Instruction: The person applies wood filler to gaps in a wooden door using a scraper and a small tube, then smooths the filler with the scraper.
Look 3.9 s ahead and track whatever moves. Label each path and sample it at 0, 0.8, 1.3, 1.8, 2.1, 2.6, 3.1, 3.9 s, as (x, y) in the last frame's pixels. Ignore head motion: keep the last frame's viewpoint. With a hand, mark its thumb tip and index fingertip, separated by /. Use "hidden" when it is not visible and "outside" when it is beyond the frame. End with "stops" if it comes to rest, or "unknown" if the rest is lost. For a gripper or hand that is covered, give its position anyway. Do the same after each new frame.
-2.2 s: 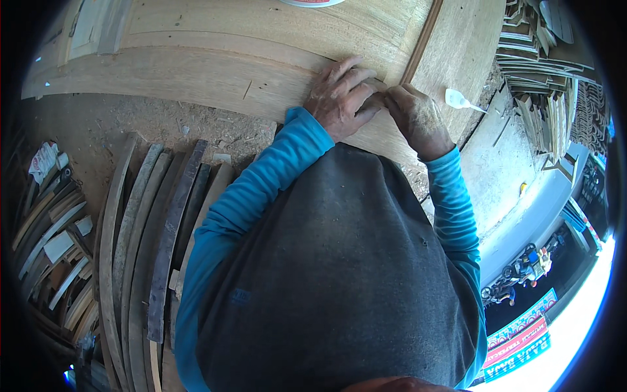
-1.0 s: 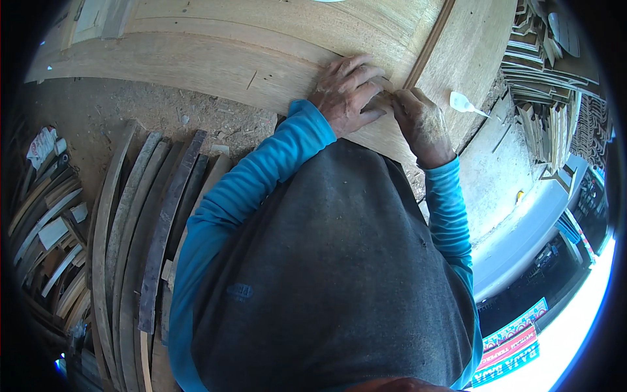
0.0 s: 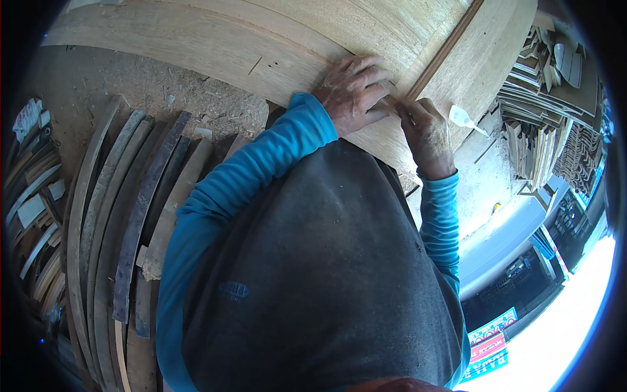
left hand: (384, 111)/(389, 91) (384, 107)/(392, 86) (384, 108)/(391, 87) (384, 107)/(390, 87) (383, 108)/(388, 87) (384, 108)/(387, 91) (381, 100)/(387, 92) (142, 134)/(139, 127)
right hand: (402, 113)/(403, 106) (391, 104)/(392, 97) (396, 104)/(397, 98) (400, 105)/(401, 98) (403, 108)/(406, 104) (401, 110)/(402, 105) (400, 107)/(401, 98) (162, 49)/(166, 48)

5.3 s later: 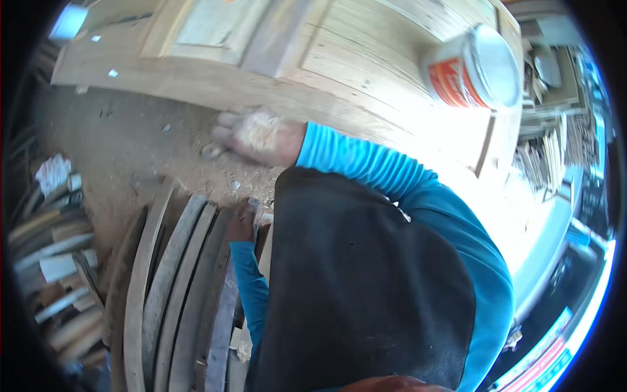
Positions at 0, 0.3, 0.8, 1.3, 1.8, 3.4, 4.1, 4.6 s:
wooden-handled metal scraper: (215, 150) (370, 177) (508, 170) (503, 166) (496, 158) (486, 149) stops
left hand: (252, 211)/(242, 208) (344, 199)/(339, 184) (467, 167)/(472, 155) (443, 144)/(441, 142) (449, 145)/(446, 143) (466, 163)/(462, 157) (464, 157)/(466, 151) (460, 161)/(462, 154)
right hand: (236, 153)/(226, 138) (346, 186)/(358, 169) (492, 172)/(489, 170) (489, 164)/(487, 163) (481, 158)/(478, 159) (475, 151)/(471, 149) stops

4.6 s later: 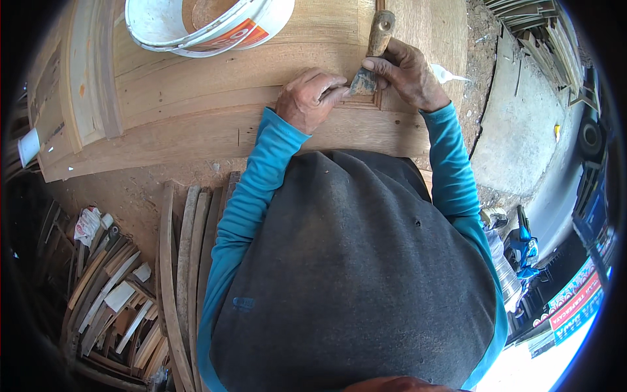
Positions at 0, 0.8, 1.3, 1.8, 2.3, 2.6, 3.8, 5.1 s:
left hand: (344, 91)/(341, 81) (335, 78)/(331, 74) (335, 79)/(331, 74) (334, 78)/(332, 73) (334, 78)/(331, 73) (334, 78)/(331, 73) (333, 78)/(332, 73) (357, 94)/(351, 79)

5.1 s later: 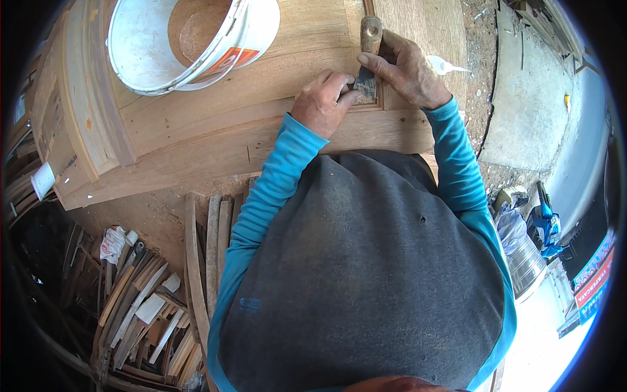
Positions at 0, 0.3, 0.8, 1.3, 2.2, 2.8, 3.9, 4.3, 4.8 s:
wooden-handled metal scraper: (368, 61) (368, 60) (365, 58) (365, 55) (364, 60) (377, 52) (408, 97) stops
left hand: (358, 96)/(350, 82) (360, 95)/(350, 86) (357, 89)/(347, 83) (356, 88)/(349, 82) (354, 92)/(346, 85) (335, 86)/(331, 82) stops
right hand: (361, 59)/(369, 52) (362, 57)/(373, 51) (357, 55)/(372, 49) (357, 49)/(365, 38) (358, 56)/(366, 46) (370, 46)/(376, 43) (401, 95)/(407, 89) (402, 98)/(405, 97) (404, 96)/(410, 90)

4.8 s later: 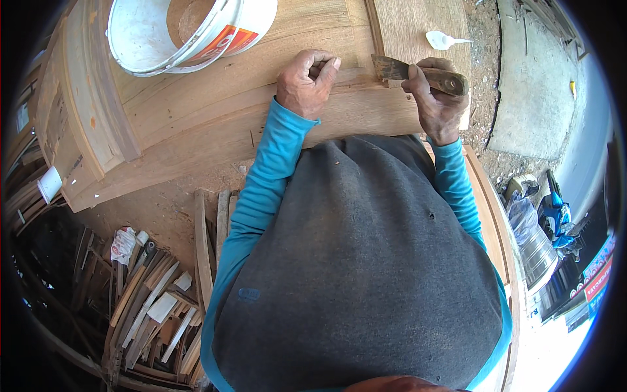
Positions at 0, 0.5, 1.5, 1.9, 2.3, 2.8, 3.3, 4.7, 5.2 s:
wooden-handled metal scraper: (416, 74) (402, 76) (406, 81) (414, 80) (419, 79) (421, 75) (409, 74) (405, 48) (381, 35)
left hand: (335, 62)/(330, 59) (335, 62)/(330, 59) (338, 63)/(331, 59) (337, 63)/(331, 60) (337, 63)/(331, 59) (337, 63)/(332, 59) (336, 63)/(331, 60) (336, 60)/(330, 56) (357, 92)/(345, 76)
right hand: (407, 72)/(414, 66) (395, 73)/(401, 68) (399, 80)/(406, 71) (410, 76)/(413, 73) (412, 73)/(412, 75) (413, 69)/(412, 71) (401, 73)/(404, 76) (402, 47)/(406, 41) (373, 23)/(379, 28)

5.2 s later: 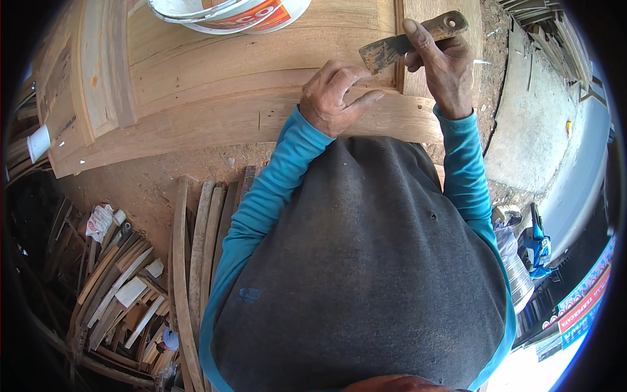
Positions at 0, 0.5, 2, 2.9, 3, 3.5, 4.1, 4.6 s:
wooden-handled metal scraper: (409, 42) (391, 45) (407, 44) (395, 47) (392, 45) (392, 43) stops
left hand: (373, 93)/(366, 74) (352, 81)/(351, 71) (175, 140)/(189, 139) (175, 140)/(188, 133) stops
right hand: (406, 29)/(407, 36) (376, 37)/(382, 38) (399, 29)/(409, 38) (388, 35)/(399, 35) (385, 35)/(397, 34) (379, 32)/(396, 32) (395, 22)/(410, 25) (387, 25)/(405, 28)

